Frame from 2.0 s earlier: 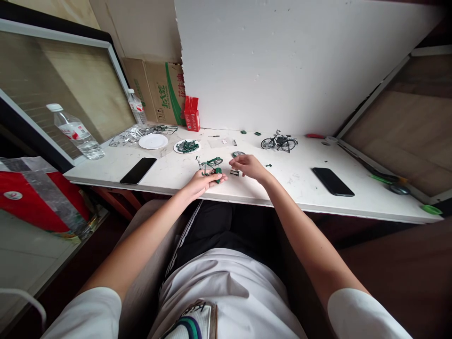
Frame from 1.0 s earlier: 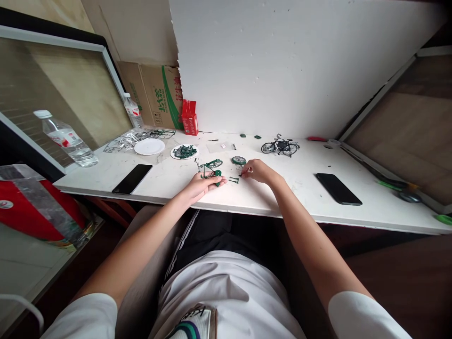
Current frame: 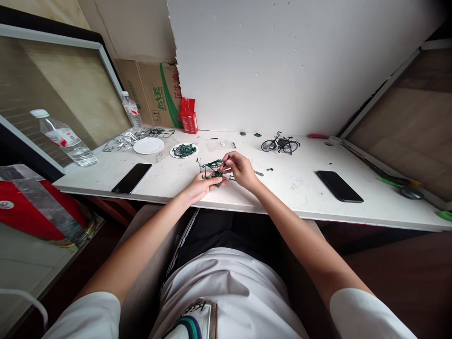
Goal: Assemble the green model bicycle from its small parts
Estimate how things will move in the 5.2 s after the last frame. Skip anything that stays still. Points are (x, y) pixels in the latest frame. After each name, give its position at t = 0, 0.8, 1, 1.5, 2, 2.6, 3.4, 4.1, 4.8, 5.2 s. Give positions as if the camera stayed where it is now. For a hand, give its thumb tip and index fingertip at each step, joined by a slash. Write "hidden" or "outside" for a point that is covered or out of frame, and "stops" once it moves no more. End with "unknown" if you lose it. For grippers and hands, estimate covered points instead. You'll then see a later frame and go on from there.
right hand: (225, 159)/(224, 161) (225, 161)/(223, 162) (225, 160)/(223, 162) (225, 161)/(223, 162) (225, 161)/(223, 161) (221, 166)/(218, 159) (221, 166)/(219, 163) stops

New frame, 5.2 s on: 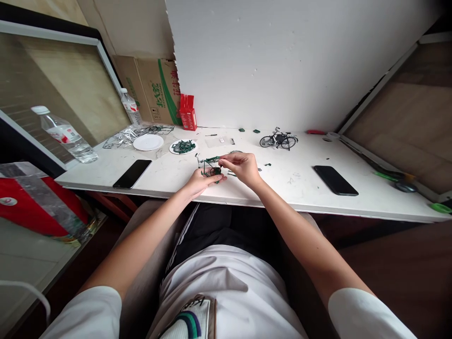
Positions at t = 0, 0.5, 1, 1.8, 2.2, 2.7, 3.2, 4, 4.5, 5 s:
green model bicycle frame: (210, 168) (205, 164) (202, 163) stops
left hand: (223, 176)/(221, 172) (222, 172)/(216, 166) (215, 168)/(211, 162) stops
right hand: (219, 163)/(220, 161) (221, 166)/(223, 164) (221, 167)/(219, 168) (219, 167)/(224, 174) (219, 170)/(221, 171) (219, 169)/(222, 172) (218, 166)/(222, 172) (220, 169)/(219, 173) (219, 167)/(221, 178) (218, 167)/(218, 174)

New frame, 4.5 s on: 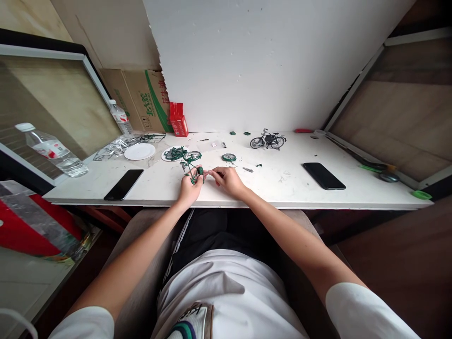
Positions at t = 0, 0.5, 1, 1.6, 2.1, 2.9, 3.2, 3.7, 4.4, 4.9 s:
small black screwdriver: (209, 171) (211, 172) (210, 172) (208, 172) (206, 171) (211, 172) (215, 168) (235, 168) stops
left hand: (204, 175)/(203, 166) (204, 174)/(202, 165) (204, 174)/(203, 165) (204, 173)/(203, 164) (202, 172)/(199, 163) (203, 174)/(201, 166) (205, 173)/(202, 165) (205, 173)/(203, 167) (196, 167)/(203, 169) (201, 170)/(203, 168)
right hand: (209, 172)/(213, 182) (209, 171)/(210, 178) (209, 174)/(212, 177) (209, 173)/(210, 177) (210, 173)/(213, 174) (210, 174)/(210, 182) (216, 170)/(217, 177) (233, 170)/(231, 171) (262, 161)/(255, 161) (259, 166)/(256, 165)

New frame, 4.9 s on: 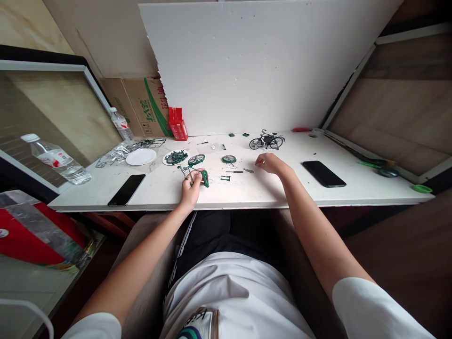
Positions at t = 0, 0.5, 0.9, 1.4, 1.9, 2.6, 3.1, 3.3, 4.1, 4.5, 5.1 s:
green model bicycle frame: (196, 171) (199, 171) (200, 172) (200, 173) (199, 173) (196, 173) (194, 171) (194, 172) (189, 172) stops
small black pedal crank: (258, 165) (212, 175) (210, 175) (209, 176) (208, 176) hidden hidden hidden hidden hidden hidden
left hand: (202, 173)/(204, 171) (203, 174)/(204, 170) (204, 174)/(206, 171) (206, 175)/(207, 172) (207, 175)/(207, 173) (204, 173)/(204, 173) (200, 171)/(201, 172) (201, 171)/(201, 172) (196, 170)/(197, 172) stops
right hand: (259, 166)/(256, 166) (214, 174)/(215, 165) (209, 176)/(212, 170) (208, 176)/(211, 175) (209, 171)/(210, 177) (230, 166)/(228, 168) unknown

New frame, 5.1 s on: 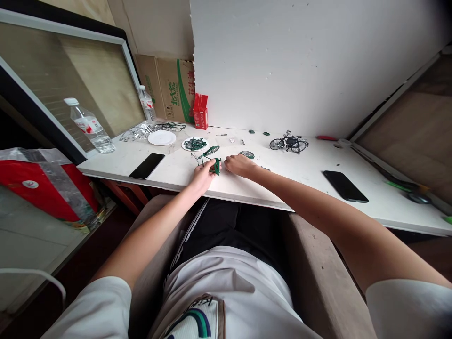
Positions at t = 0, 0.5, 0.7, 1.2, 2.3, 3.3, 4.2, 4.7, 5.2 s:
green model bicycle frame: (209, 161) (215, 161) (220, 159) (224, 162) (222, 163) (222, 163) (222, 163) (219, 163) (223, 165)
small black screwdriver: hidden hidden hidden hidden hidden hidden hidden (250, 167) (257, 147)
left hand: (216, 159)/(215, 162) (223, 159)/(221, 163) (229, 158)/(227, 162) (232, 162)/(231, 165) (230, 162)/(228, 166) (229, 163)/(227, 166) (230, 162)/(228, 166) (226, 161)/(225, 165) (231, 165)/(229, 168)
right hand: (230, 164)/(230, 166) (232, 160)/(230, 160) (239, 156)/(238, 160) (234, 162)/(232, 166) (232, 163)/(229, 165) (232, 170)/(226, 164) (242, 161)/(235, 156) (254, 169)/(252, 169) (252, 150)/(251, 150)

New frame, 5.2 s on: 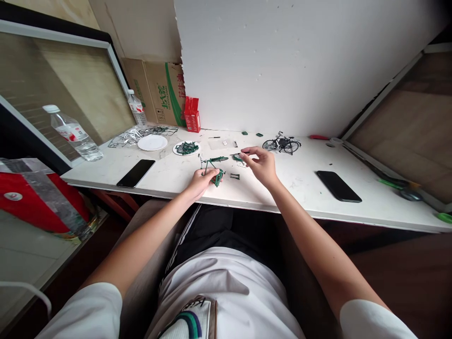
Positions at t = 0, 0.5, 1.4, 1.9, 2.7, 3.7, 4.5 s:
small black screwdriver: (243, 153) (234, 161) (232, 162) (232, 163) (228, 165) (226, 169) (226, 170)
right hand: (241, 154)/(241, 154) (231, 163)/(229, 161) (229, 165)/(228, 164) (229, 165)/(228, 163) (227, 167)/(224, 162) (228, 168)/(220, 167) (222, 171)/(222, 170)

